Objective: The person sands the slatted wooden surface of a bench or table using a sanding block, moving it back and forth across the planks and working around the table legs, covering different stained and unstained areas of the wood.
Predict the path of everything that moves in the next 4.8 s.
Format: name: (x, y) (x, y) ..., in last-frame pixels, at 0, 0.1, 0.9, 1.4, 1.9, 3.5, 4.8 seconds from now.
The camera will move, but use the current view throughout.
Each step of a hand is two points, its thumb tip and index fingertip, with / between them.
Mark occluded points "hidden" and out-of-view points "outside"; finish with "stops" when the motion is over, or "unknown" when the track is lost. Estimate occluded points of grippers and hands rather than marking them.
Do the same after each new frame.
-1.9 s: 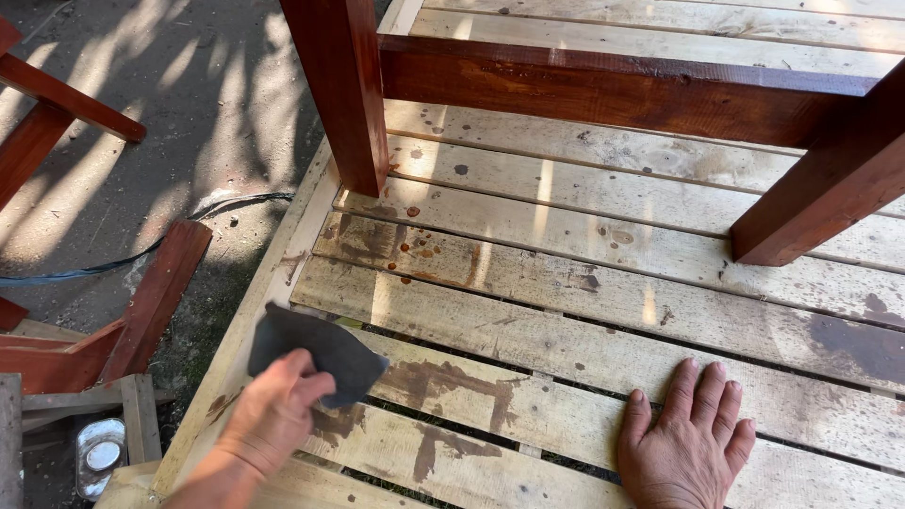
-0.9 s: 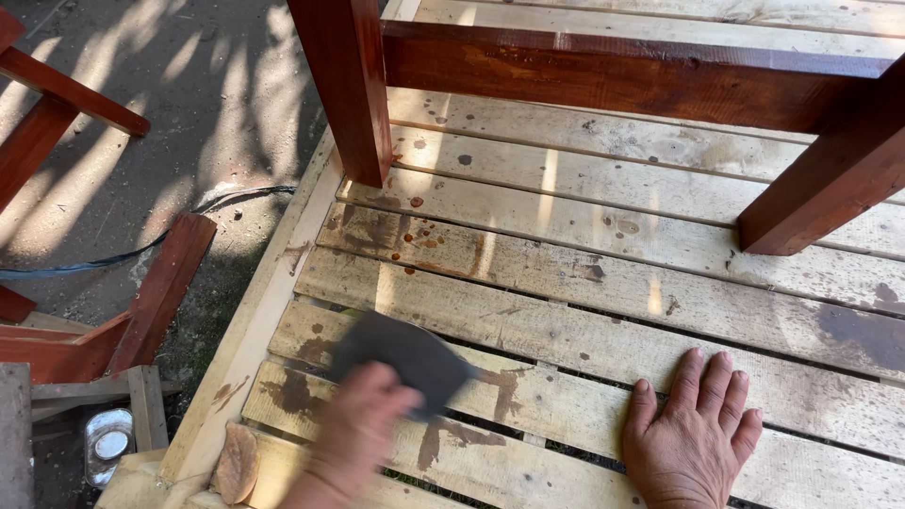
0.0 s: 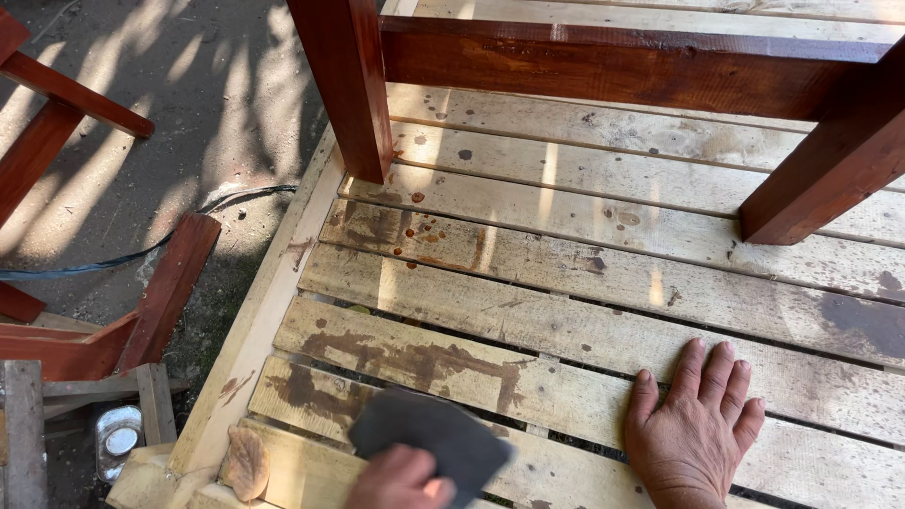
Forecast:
dark gray sandpaper sheet: (430, 444) (451, 443) (329, 404) (329, 405) (327, 402) (485, 410) (377, 300)
left hand: (431, 504)/(430, 498) outside/(436, 505) (339, 463)/(342, 455) (324, 460)/(350, 447) (348, 439)/(346, 423) (468, 460)/(480, 452) (424, 317)/(422, 334)

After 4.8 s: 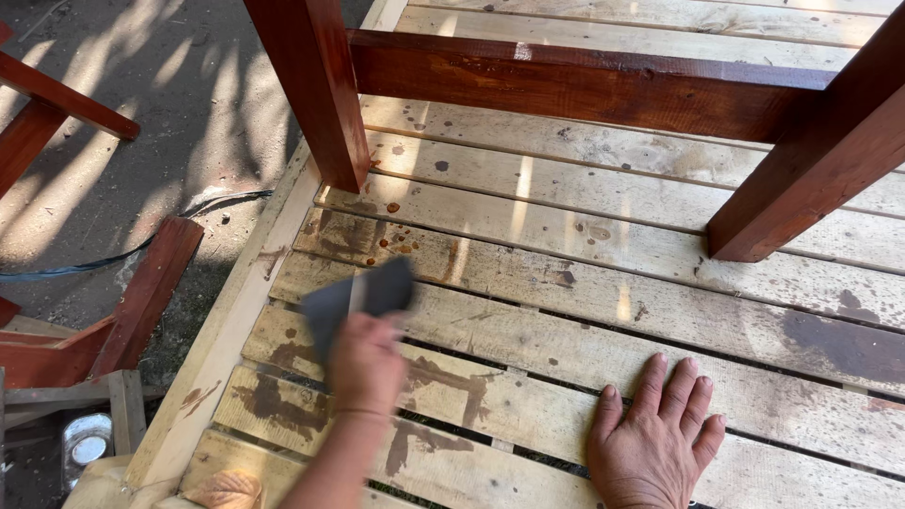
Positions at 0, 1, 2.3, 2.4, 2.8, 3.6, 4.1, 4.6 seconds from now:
dark gray sandpaper sheet: (356, 308) (451, 262) (421, 263) (458, 272) (370, 247) (581, 300) (523, 289) (383, 272)
left hand: (403, 326)/(401, 343) (465, 309)/(476, 315) (414, 308)/(428, 302) (450, 315)/(465, 312) (371, 297)/(386, 290) (587, 344)/(584, 353) (533, 332)/(539, 337) (418, 320)/(425, 295)
right hand: (611, 387)/(666, 357) (606, 405)/(664, 372) (610, 411)/(666, 380) (612, 410)/(668, 379) (610, 412)/(668, 379) (610, 412)/(668, 380) (603, 414)/(661, 382) (584, 408)/(644, 377)

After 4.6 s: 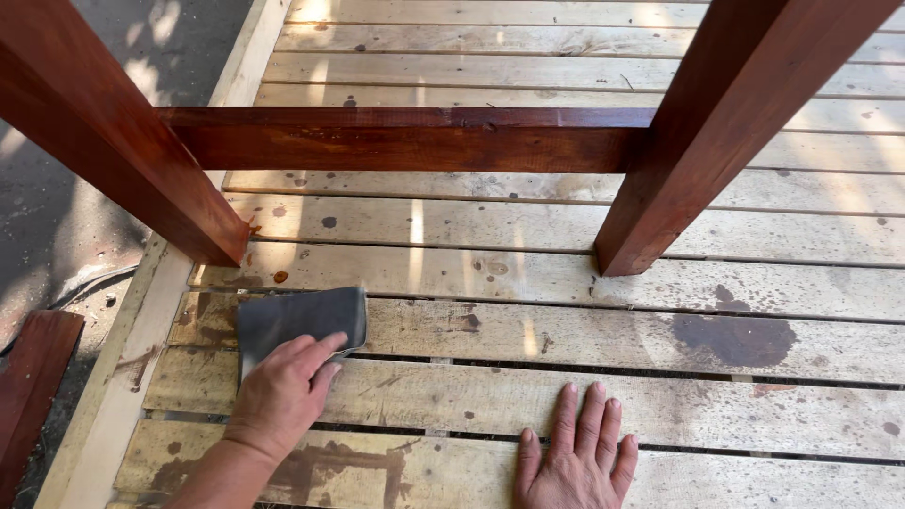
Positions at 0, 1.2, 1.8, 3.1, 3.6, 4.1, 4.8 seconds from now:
dark gray sandpaper sheet: (300, 331) (328, 364) (357, 372) (545, 366) (443, 368) (403, 380) (419, 424)
left hand: (348, 374)/(350, 345) (402, 352)/(381, 307) (439, 350)/(413, 309) (584, 367)/(576, 315) (503, 354)/(485, 311) (473, 358)/(454, 317) (467, 432)/(472, 395)
right hand: (527, 429)/(577, 386) (561, 354)/(576, 302) (714, 411)/(752, 377) (677, 422)/(726, 385) (674, 422)/(723, 387) (677, 414)/(725, 379) (689, 408)/(734, 374)

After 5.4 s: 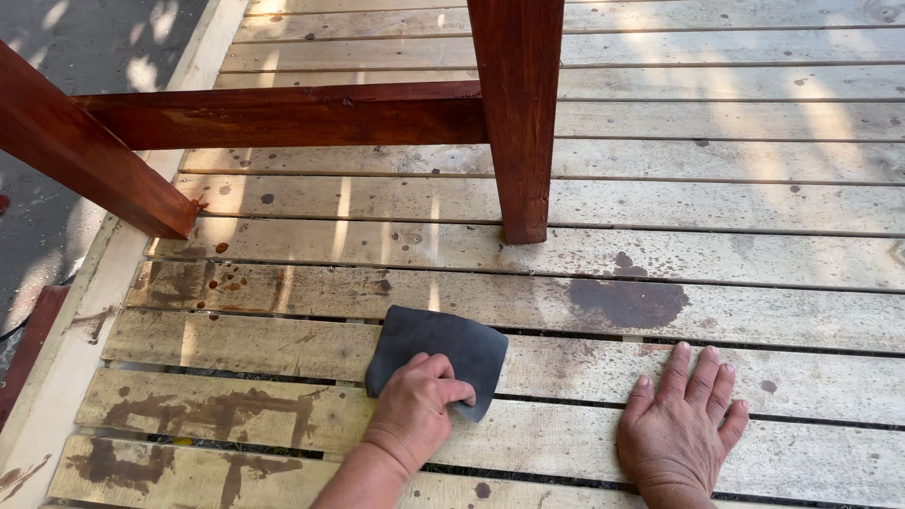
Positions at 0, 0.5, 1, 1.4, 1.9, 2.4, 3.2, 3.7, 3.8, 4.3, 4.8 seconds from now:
dark gray sandpaper sheet: (437, 361) (485, 366) (451, 368) (345, 368) (329, 373) (376, 368) (420, 369) (356, 366) (427, 367) (378, 363) (353, 329)
left hand: (441, 397)/(459, 407) (487, 398)/(501, 411) (456, 401)/(473, 412) (381, 396)/(399, 400) (348, 401)/(372, 399) (398, 398)/(419, 401) (433, 395)/(452, 404) (381, 390)/(399, 389) (437, 394)/(455, 401) (399, 390)/(414, 393) (393, 353)/(395, 323)

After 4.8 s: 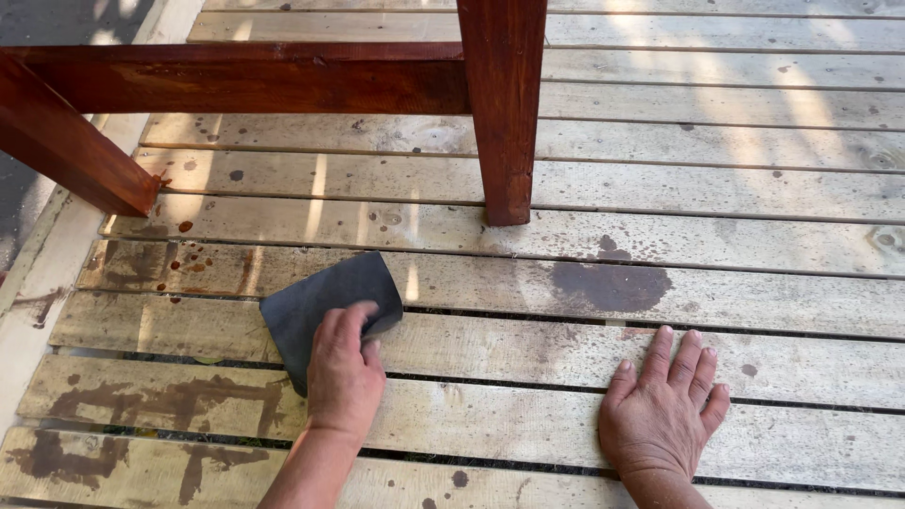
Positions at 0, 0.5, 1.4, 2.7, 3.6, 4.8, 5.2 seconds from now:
dark gray sandpaper sheet: (330, 317) (355, 320) (362, 319) (421, 388) (525, 414) (392, 436) (505, 449)
left hand: (372, 342)/(374, 312) (392, 375)/(396, 342) (391, 375)/(402, 335) (471, 428)/(471, 354) (565, 449)/(554, 367) (435, 467)/(431, 416) (541, 472)/(542, 428)
right hand: (626, 361)/(671, 328) (622, 362)/(669, 328) (624, 360)/(671, 326) (620, 363)/(654, 328) (619, 350)/(635, 310) (613, 404)/(652, 366) (613, 405)/(653, 367)

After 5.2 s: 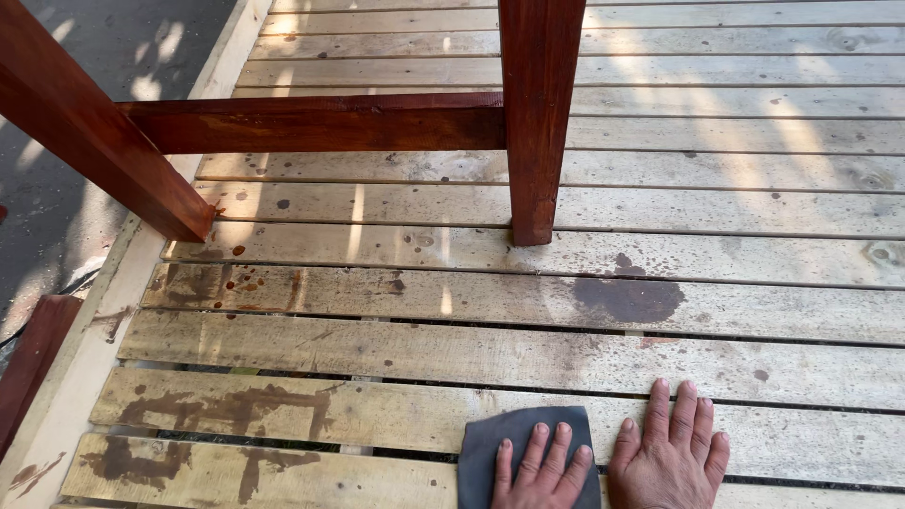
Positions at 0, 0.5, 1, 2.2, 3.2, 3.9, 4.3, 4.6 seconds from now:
dark gray sandpaper sheet: (527, 462) (409, 412) (253, 427) (340, 436) (437, 426) (279, 442) (253, 446) (261, 450)
left hand: (564, 485)/(564, 440) (448, 400)/(435, 358) (326, 406)/(299, 371) (374, 436)/(358, 413) (405, 374)/(409, 387) (349, 430)/(339, 407) (320, 418)/(314, 402) (326, 416)/(321, 409)

